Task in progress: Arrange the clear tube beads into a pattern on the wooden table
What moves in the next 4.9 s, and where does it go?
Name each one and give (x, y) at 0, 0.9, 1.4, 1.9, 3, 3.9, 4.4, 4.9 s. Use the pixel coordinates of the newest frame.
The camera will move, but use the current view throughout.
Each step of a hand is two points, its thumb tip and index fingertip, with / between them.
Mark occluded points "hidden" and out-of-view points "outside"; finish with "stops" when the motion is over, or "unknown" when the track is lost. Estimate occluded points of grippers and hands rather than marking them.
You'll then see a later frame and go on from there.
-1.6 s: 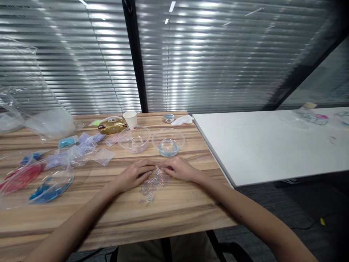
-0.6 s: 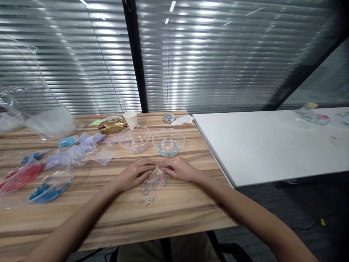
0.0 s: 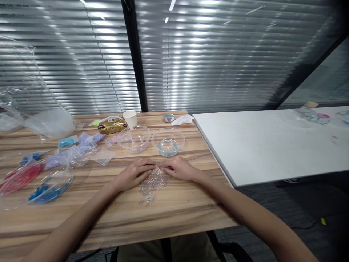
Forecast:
right hand: (164, 169)/(156, 168) (164, 169)/(156, 168) (164, 169)/(156, 168) (164, 169)/(156, 168) (163, 169)/(155, 168) (165, 172)/(160, 175) (164, 171)/(157, 173) (164, 171)/(156, 168)

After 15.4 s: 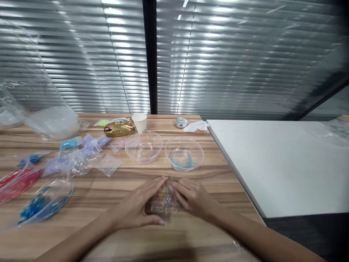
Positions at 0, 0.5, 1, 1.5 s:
left hand: (163, 224)/(167, 177) (162, 219)/(168, 181) (162, 206)/(171, 186) (161, 200)/(172, 191)

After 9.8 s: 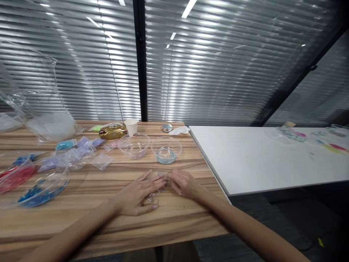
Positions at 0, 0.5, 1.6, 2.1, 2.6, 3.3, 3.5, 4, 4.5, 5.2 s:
left hand: (157, 209)/(168, 183) (150, 196)/(161, 176) (150, 186)/(159, 171) (148, 188)/(156, 173) (147, 182)/(155, 180) (142, 173)/(149, 171) (143, 171)/(149, 171) (150, 187)/(151, 188) (146, 192)/(150, 192) (148, 190)/(150, 191)
right hand: (172, 182)/(165, 180) (169, 186)/(166, 181) (163, 173)/(158, 171) (165, 176)/(161, 177) (166, 175)/(165, 178) (168, 173)/(167, 175) (167, 173)/(166, 175) (167, 174)/(166, 176) (154, 192)/(152, 190) (155, 190)/(154, 189)

